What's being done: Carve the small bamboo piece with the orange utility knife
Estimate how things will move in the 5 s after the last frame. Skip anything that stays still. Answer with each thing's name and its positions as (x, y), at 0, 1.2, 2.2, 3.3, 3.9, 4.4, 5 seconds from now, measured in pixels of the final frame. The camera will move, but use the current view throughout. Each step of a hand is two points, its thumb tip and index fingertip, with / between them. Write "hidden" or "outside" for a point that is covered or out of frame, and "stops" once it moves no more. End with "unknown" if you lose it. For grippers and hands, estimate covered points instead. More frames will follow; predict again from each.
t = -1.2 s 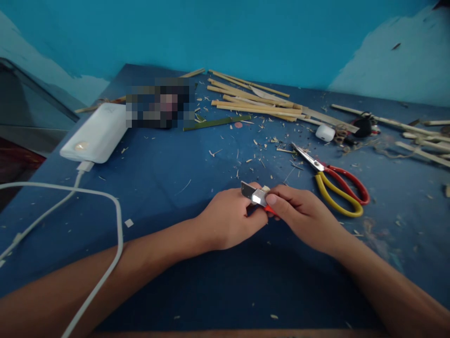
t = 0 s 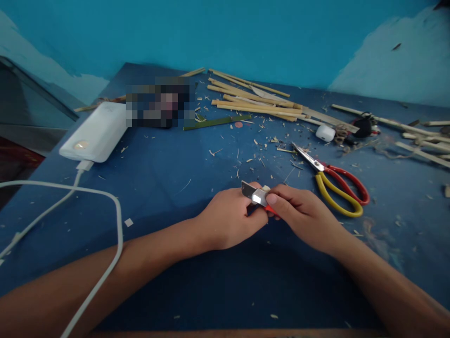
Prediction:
small bamboo piece: (265, 189) (265, 189) (265, 189) (267, 188) (254, 198) (251, 198) (259, 184)
left hand: (262, 208)/(257, 212) (263, 209)/(257, 212) (262, 209)/(258, 212) (268, 213)/(267, 214) (276, 211)/(261, 220) (277, 210)/(264, 220) (275, 210)/(264, 213)

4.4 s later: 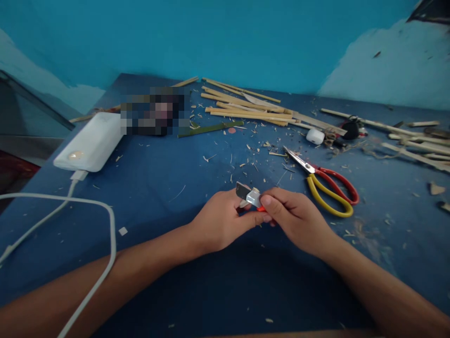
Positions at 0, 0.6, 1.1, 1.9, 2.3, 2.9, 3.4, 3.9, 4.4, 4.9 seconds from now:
small bamboo piece: (244, 203) (252, 189) (251, 188) (251, 190) (241, 203) (243, 202) (244, 198) (243, 197) (249, 195) (249, 195)
left hand: (269, 214)/(257, 224) (267, 214)/(258, 217) (269, 214)/(258, 214) (268, 215)/(258, 217) (264, 217)/(246, 222) (266, 215)/(243, 221) (264, 213)/(249, 212) (263, 213)/(253, 211) (265, 214)/(252, 219) (265, 214)/(250, 221)
right hand: (261, 200)/(262, 217) (260, 198)/(261, 215) (258, 197)/(260, 215) (258, 198)/(259, 215) (260, 198)/(259, 214) (261, 199)/(260, 215) (262, 195)/(262, 211) (261, 194)/(259, 208) (258, 199)/(258, 213) (258, 198)/(257, 212)

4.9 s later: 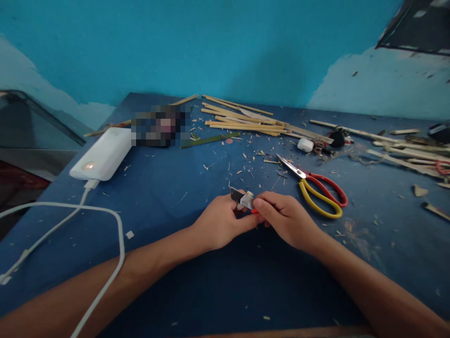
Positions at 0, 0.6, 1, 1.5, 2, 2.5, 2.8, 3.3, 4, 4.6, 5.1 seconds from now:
left hand: (260, 217)/(247, 223) (263, 217)/(255, 225) (262, 216)/(254, 226) (263, 217)/(260, 224) (263, 217)/(259, 224) (263, 216)/(257, 224) (263, 218)/(255, 224) (264, 218)/(256, 224) (263, 218)/(259, 224) stops

